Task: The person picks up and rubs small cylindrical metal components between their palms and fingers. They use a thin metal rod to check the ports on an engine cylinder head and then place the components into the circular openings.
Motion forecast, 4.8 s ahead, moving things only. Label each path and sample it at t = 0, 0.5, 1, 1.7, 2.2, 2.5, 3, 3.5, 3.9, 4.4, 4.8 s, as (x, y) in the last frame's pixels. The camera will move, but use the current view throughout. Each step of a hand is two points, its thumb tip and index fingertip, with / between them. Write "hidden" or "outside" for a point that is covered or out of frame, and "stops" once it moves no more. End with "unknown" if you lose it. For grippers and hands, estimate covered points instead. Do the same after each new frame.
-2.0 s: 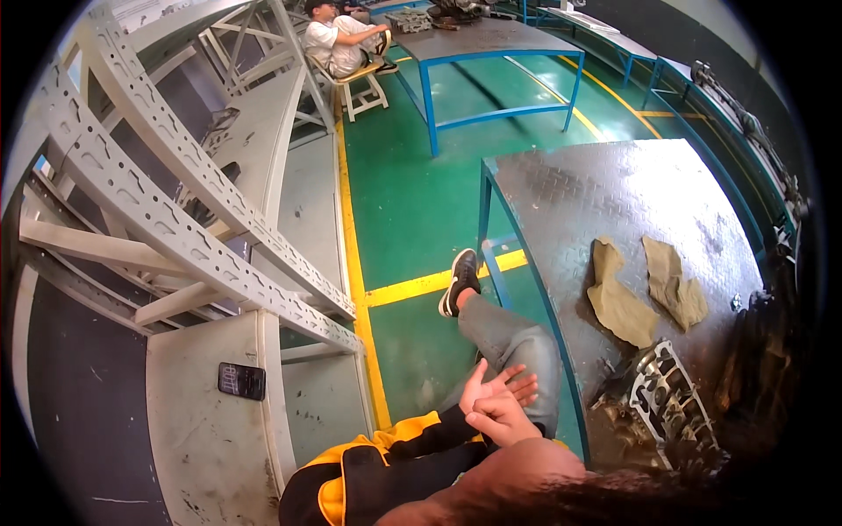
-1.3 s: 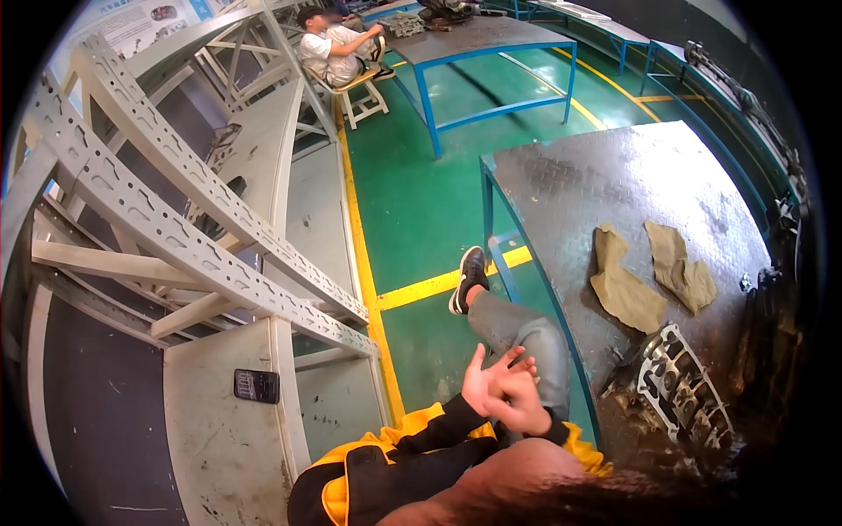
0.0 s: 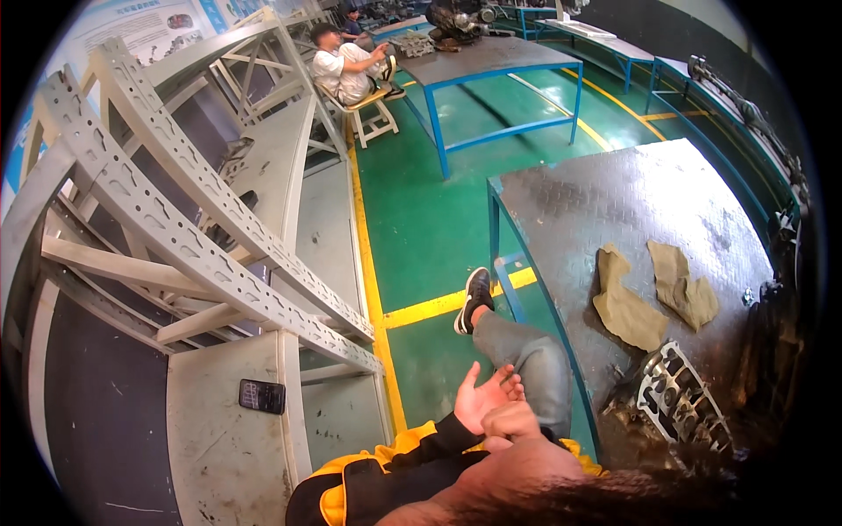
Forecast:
metal engine valve (thin rod with disc head): hidden hidden hidden (592, 359) (590, 333) (588, 316) (583, 288) (543, 350) (513, 388) (575, 356) (616, 331)
left hand: (476, 362)/(508, 369) (482, 375)/(520, 381) (469, 372)/(512, 372) (360, 359)/(408, 393) (512, 394)/(510, 417) (480, 351)/(497, 362) (412, 312)/(449, 295) (453, 335)/(503, 326) (459, 347)/(514, 341) (469, 368)/(518, 366) (345, 330)/(369, 298)
right hand: (479, 447)/(498, 443) (477, 413)/(491, 419) (512, 467)/(528, 462) (651, 352)/(636, 369) (682, 476)/(673, 458) (542, 331)/(541, 355) (598, 293)/(585, 310) (672, 370)/(642, 380) (561, 390)/(553, 399) (460, 404)/(471, 409) (685, 312)/(669, 328)

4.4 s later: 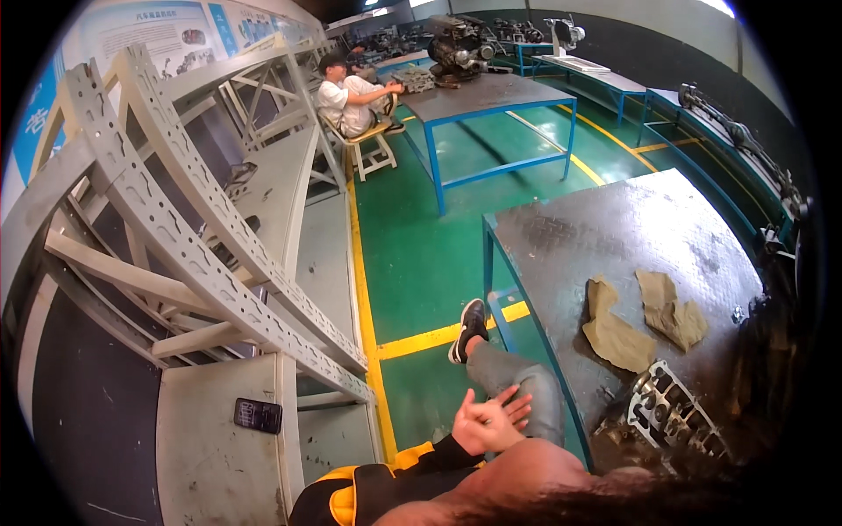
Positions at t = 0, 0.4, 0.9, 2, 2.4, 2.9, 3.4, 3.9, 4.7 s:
metal engine valve (thin rod with disc head): (571, 377) (609, 353) (519, 418) hidden hidden hidden (501, 431) (496, 435) (479, 428)
left hand: (468, 393)/(516, 391) (350, 351)/(375, 321) (425, 378)/(455, 376) (488, 388)/(528, 384) (505, 398)/(557, 392) (470, 375)/(519, 359) (478, 394)/(536, 387) (468, 392)/(536, 379) (454, 399)/(517, 402)
right hand: (459, 426)/(469, 430) (675, 332)/(659, 348) (544, 429)/(544, 436) (508, 442)/(526, 445) (528, 428)/(541, 444) (547, 455)/(553, 463) (498, 436)/(510, 448) (479, 442)/(493, 449) (461, 444)/(473, 441)

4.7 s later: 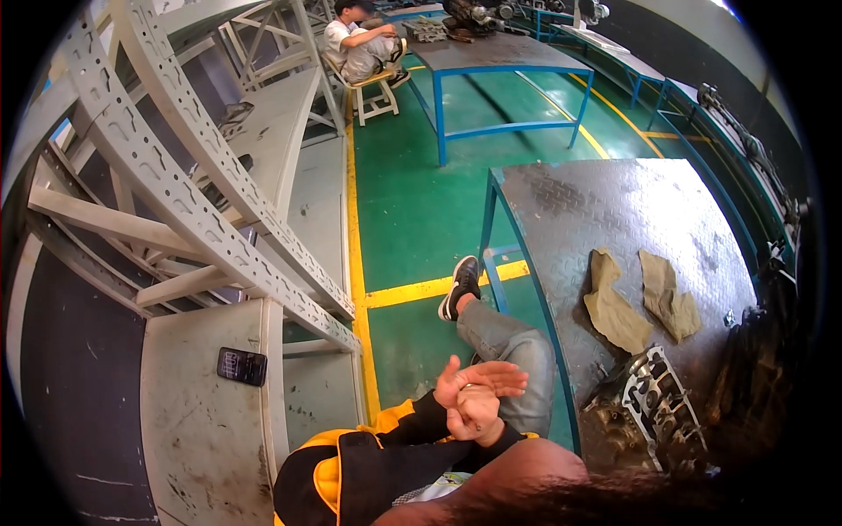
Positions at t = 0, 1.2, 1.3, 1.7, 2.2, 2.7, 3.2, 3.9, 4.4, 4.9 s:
metal engine valve (thin rod with disc head): (468, 391) (477, 387) (474, 386) (475, 397) (475, 411) (475, 424) (492, 428) (559, 420) (613, 429) (629, 459)
left hand: (445, 358)/(510, 367) (451, 351)/(500, 324) (451, 348)/(503, 326) (475, 368)/(504, 381) (466, 369)/(494, 375) (452, 371)/(474, 372) (488, 429)/(507, 417) (478, 402)/(495, 398) (467, 391)/(489, 401) (470, 389)/(489, 401)
right hand: (449, 407)/(461, 404) (474, 403)/(478, 410) (469, 403)/(473, 410) (462, 418)/(466, 424) (454, 403)/(460, 406) (478, 421)/(484, 415) (493, 422)/(490, 439) (564, 445)/(548, 453) (608, 451)/(596, 452) (619, 472)/(604, 471)

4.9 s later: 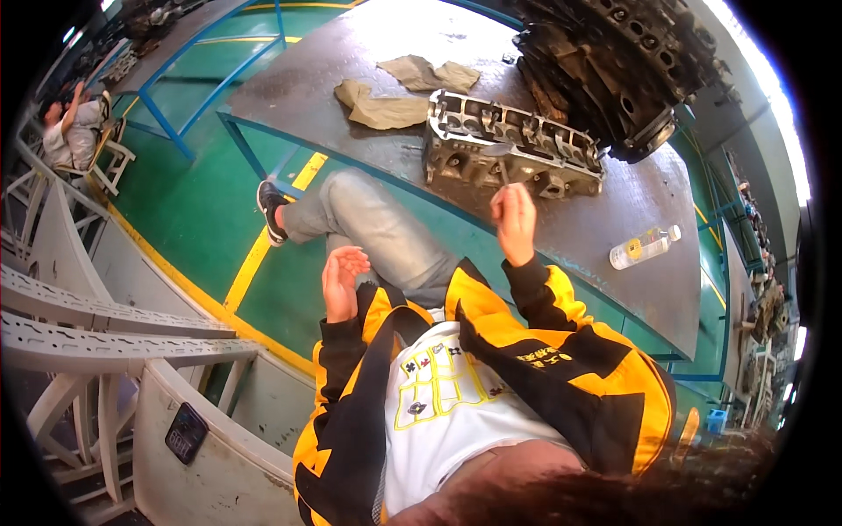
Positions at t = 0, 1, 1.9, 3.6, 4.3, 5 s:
metal engine valve (thin rod with disc head): (504, 174) (491, 173) (516, 191) (522, 154) (487, 161) (542, 156)
right hand: (509, 188)/(497, 201) (506, 187)/(498, 193) (505, 183)/(497, 193) (522, 179)/(511, 194) (493, 178)/(484, 193) (538, 174)/(525, 190)

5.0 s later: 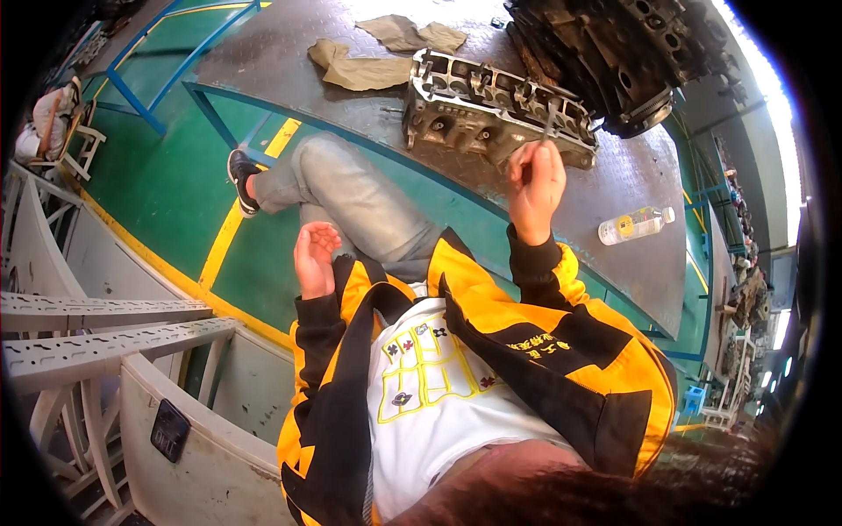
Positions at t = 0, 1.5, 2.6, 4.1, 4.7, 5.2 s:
metal engine valve (thin rod with disc head): (546, 128) (522, 141) (495, 134) (534, 132) (533, 151) (528, 139)
right hand: (540, 147)/(525, 162) (512, 145)/(505, 162) (508, 152)/(501, 170) (535, 156)/(525, 172) (532, 164)/(523, 171) (526, 158)/(520, 167)

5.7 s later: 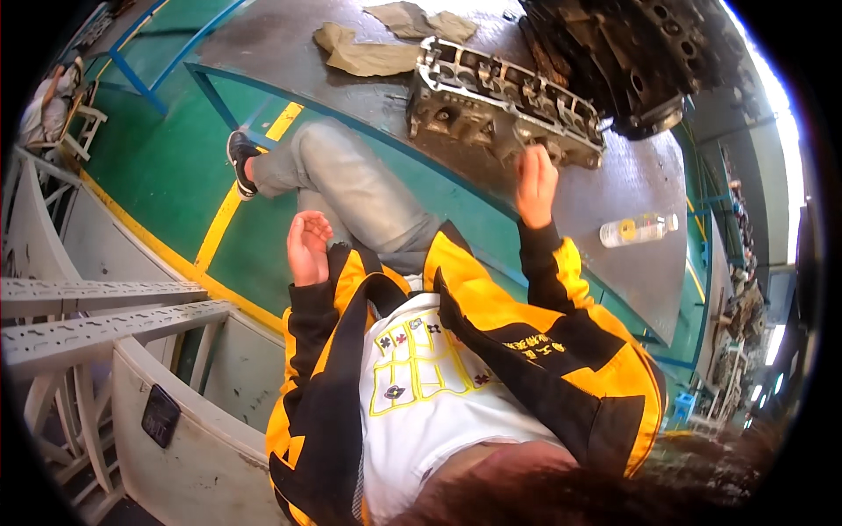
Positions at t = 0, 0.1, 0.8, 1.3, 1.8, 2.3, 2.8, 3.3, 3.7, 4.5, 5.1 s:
metal engine valve (thin rod with disc head): (521, 139) (516, 124) (359, 206) hidden hidden hidden hidden hidden hidden (371, 163) (355, 162)
left hand: (297, 220)/(315, 217) (297, 220)/(315, 217) (342, 198)/(343, 182) (412, 202)/(408, 186) (459, 172)/(465, 145) (461, 170)/(468, 145) (470, 172)/(479, 146) (483, 172)/(478, 151) (477, 181)/(482, 145) (361, 170)/(360, 154) (359, 184)/(358, 152)
right hand: (524, 149)/(516, 161) (527, 150)/(518, 163) (379, 216)/(384, 225) (366, 226)/(364, 225) (380, 211)/(383, 222) (392, 205)/(392, 219) (397, 203)/(396, 220) (391, 191)/(393, 214) (386, 177)/(388, 201) (385, 159)/(380, 190) (356, 174)/(361, 184)

